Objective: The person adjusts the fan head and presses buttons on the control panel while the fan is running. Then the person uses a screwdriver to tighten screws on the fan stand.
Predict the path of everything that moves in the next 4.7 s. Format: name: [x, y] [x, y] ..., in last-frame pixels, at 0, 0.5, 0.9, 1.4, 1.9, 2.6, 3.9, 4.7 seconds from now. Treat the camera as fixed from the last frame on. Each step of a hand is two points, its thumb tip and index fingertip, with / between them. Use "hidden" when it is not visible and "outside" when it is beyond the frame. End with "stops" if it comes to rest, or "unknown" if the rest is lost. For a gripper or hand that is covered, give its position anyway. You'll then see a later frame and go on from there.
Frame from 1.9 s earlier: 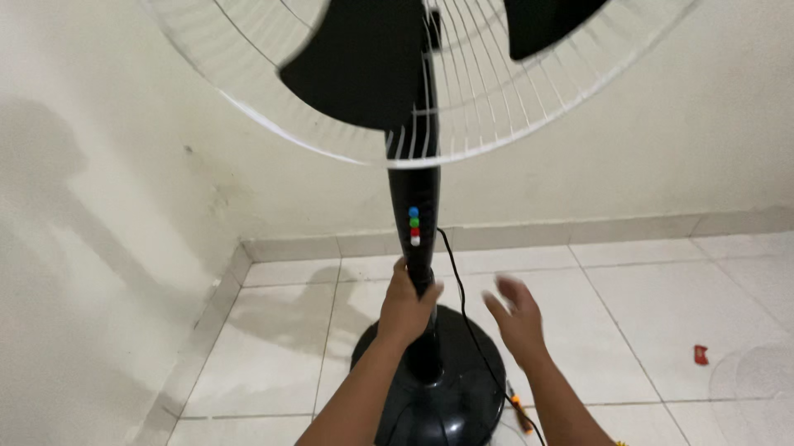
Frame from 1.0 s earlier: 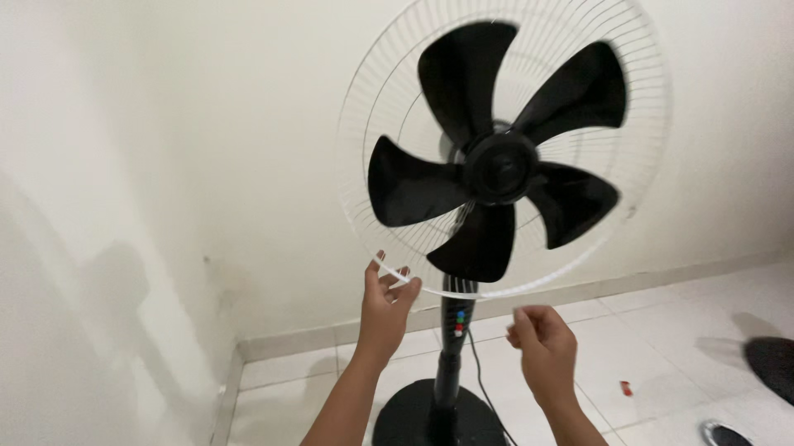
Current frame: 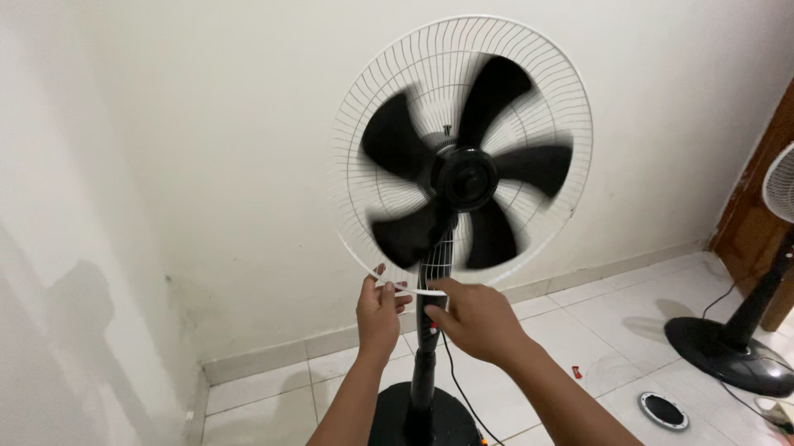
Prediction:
black pedestal fan with white grille: [440, 244] [449, 238] [449, 238] [442, 237] [442, 237] [446, 223] [434, 231] [435, 229]
left hand: [387, 284]/[385, 265] [386, 286]/[390, 276] [387, 286]/[386, 272] [403, 305]/[407, 299] [401, 364]/[405, 363] [363, 419]/[362, 412] [407, 398]/[408, 391] [410, 397]/[410, 393]
right hand: [433, 313]/[436, 291] [376, 261]/[372, 222] [444, 388]/[476, 369] [455, 389]/[471, 368] [450, 393]/[459, 394] [438, 308]/[437, 301] [432, 309]/[432, 300] [429, 314]/[435, 297]

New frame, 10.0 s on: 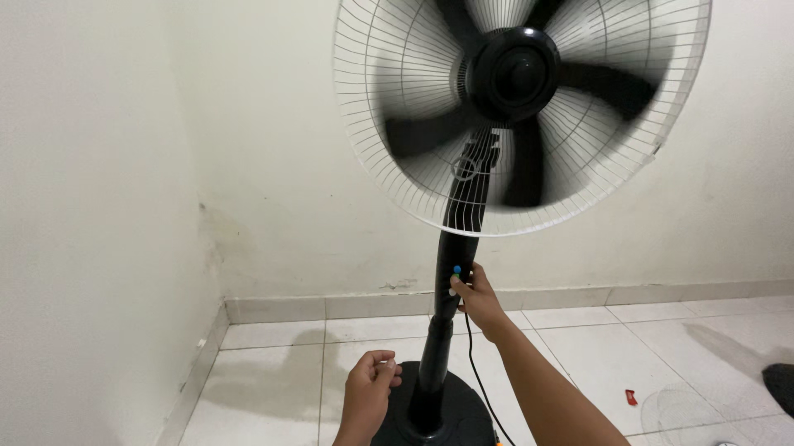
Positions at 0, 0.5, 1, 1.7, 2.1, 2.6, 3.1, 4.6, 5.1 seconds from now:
black pedestal fan with white grille: [471, 175] [472, 175] [471, 178] [478, 172] [465, 149] [469, 160] [471, 152] [467, 145] [464, 145]
left hand: [392, 361]/[395, 357] [391, 359]/[395, 357] [391, 361]/[395, 357] [367, 220]/[365, 210] [352, 123]/[353, 112] [351, 138]/[357, 126] [357, 143]/[359, 134] stops
right hand: [453, 277]/[463, 260] [449, 282]/[463, 265] [449, 283]/[462, 265] [467, 286]/[479, 266] [561, 179]/[566, 168] [526, 172]/[564, 118] [463, 191]/[467, 146] [478, 17]/outside [505, 45]/[517, 34]

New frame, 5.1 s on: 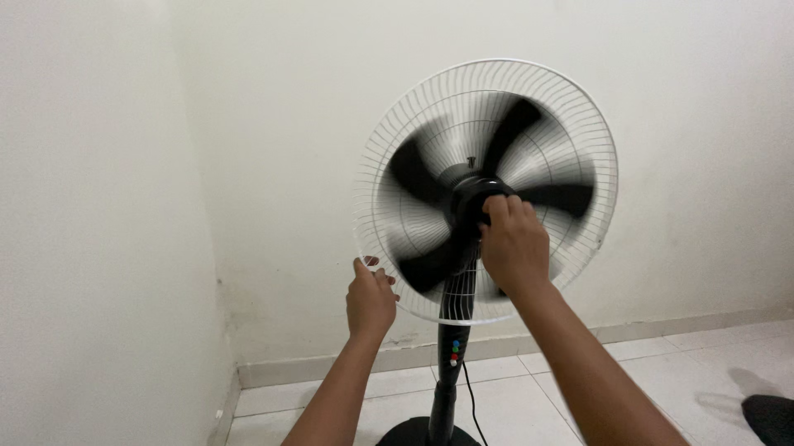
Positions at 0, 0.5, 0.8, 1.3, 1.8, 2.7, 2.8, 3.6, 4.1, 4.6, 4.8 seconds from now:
right hand: [489, 214]/[497, 206] [492, 214]/[509, 211] [502, 231]/[509, 223] [488, 210]/[512, 207] [485, 220]/[486, 207] [499, 225]/[514, 214] [494, 223]/[511, 215] [493, 236]/[505, 219] [455, 355]/[469, 342] [448, 346]/[450, 340] [447, 347]/[450, 342]

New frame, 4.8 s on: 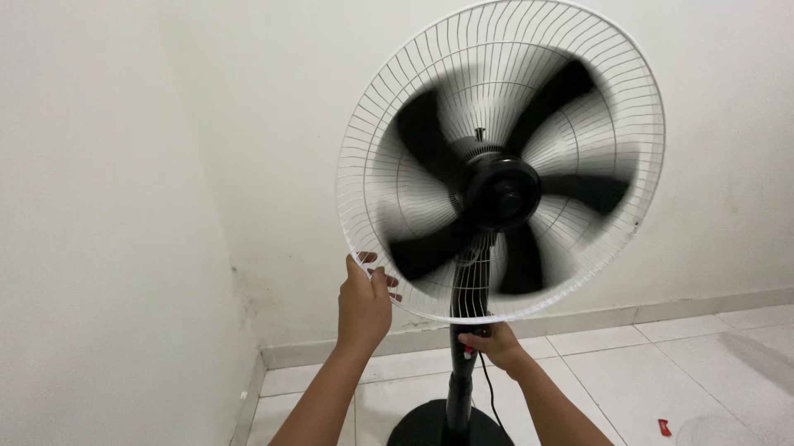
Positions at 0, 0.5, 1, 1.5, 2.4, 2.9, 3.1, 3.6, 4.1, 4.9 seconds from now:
left hand: [377, 270]/[376, 259] [379, 270]/[375, 260] [385, 272]/[376, 261] [421, 309]/[413, 298] [415, 305]/[418, 306] [419, 304]/[420, 305] [417, 302]/[418, 303] [394, 285]/[404, 274] [390, 280]/[398, 265] [409, 335]/[424, 326]
right hand: [461, 338]/[464, 333] [461, 338]/[464, 332] [461, 340]/[466, 333] [462, 342]/[468, 321] [462, 341]/[472, 322] [464, 340]/[473, 320] [481, 327]/[486, 311] [601, 287]/[551, 273] [583, 289]/[550, 280] [491, 349]/[502, 329]

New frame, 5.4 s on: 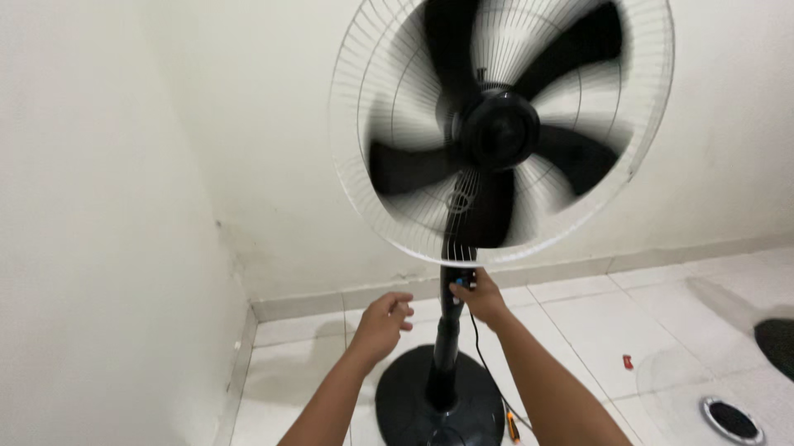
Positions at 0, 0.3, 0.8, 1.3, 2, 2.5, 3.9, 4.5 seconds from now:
left hand: [404, 305]/[411, 299] [416, 306]/[417, 300] [439, 318]/[432, 309] [431, 321]/[424, 313] [429, 322]/[421, 313] [431, 318]/[422, 307] [463, 255]/[441, 252] [460, 254]/[436, 239]

